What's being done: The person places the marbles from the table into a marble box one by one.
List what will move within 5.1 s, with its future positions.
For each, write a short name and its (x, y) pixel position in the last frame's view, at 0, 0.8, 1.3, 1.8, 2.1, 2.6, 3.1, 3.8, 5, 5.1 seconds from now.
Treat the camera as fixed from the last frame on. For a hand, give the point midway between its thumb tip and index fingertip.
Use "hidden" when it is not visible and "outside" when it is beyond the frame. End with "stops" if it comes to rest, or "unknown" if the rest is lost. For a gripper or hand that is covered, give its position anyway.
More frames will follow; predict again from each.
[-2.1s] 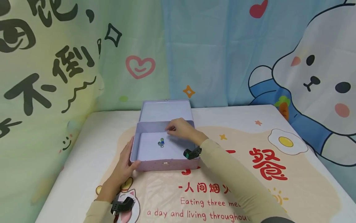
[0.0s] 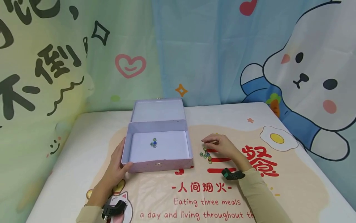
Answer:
yellow-green glass marble: (205, 149) (205, 149) (205, 149) (206, 149) (205, 146) (205, 142) (205, 138) (197, 134) (177, 130) (176, 130)
right hand: (207, 142) (206, 148) (207, 148) (207, 147) (207, 145) (207, 142) (208, 138) (201, 134) (181, 130) (180, 129)

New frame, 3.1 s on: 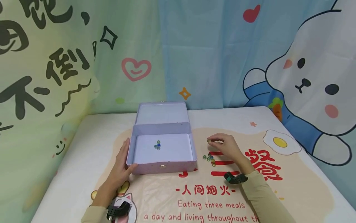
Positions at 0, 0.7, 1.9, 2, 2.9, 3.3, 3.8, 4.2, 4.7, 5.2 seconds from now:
yellow-green glass marble: (209, 141) (201, 136) (182, 132) (181, 132) (172, 128) (167, 129) (164, 130) (161, 129) (162, 130) (161, 134)
right hand: (211, 140) (205, 136) (186, 132) (185, 131) (176, 128) (172, 129) (168, 130) (166, 129) (167, 130) (166, 133)

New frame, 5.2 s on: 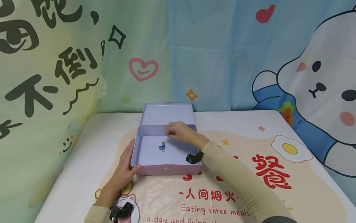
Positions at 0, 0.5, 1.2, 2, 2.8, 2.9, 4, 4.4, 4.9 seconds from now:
yellow-green glass marble: (167, 135) (166, 140) (166, 143) stops
right hand: (172, 135) (171, 139) (172, 142) (173, 142) (173, 143) (172, 143) (172, 134) (175, 132) (194, 131)

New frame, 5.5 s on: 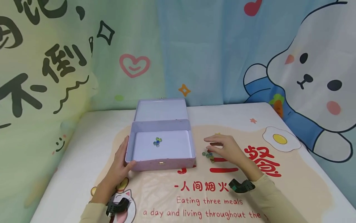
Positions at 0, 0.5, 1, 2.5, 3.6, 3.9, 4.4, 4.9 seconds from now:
pale clear glass marble: (212, 161) (212, 161) (213, 160) (217, 151) (215, 147) (213, 146) (209, 145) (206, 143)
right hand: (209, 143) (216, 155) (217, 159) (220, 150) (217, 146) (215, 145) (212, 144) (209, 142)

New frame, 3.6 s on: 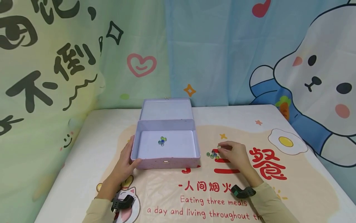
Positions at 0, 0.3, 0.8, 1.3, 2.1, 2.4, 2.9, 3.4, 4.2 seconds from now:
pale clear glass marble: (219, 147) (217, 146) (214, 145) (211, 143) (206, 141) (203, 140) (197, 139) (191, 137) (182, 135)
right hand: (222, 146) (219, 145) (216, 144) (213, 142) (208, 140) (206, 140) (200, 138) (194, 137) (185, 135)

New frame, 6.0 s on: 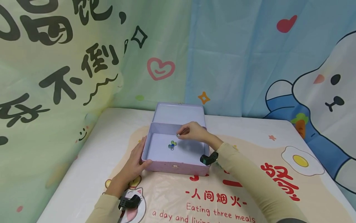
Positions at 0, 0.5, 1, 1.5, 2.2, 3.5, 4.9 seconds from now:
right hand: (182, 136) (182, 139) (183, 141) (183, 142) (183, 142) (181, 138) (198, 144)

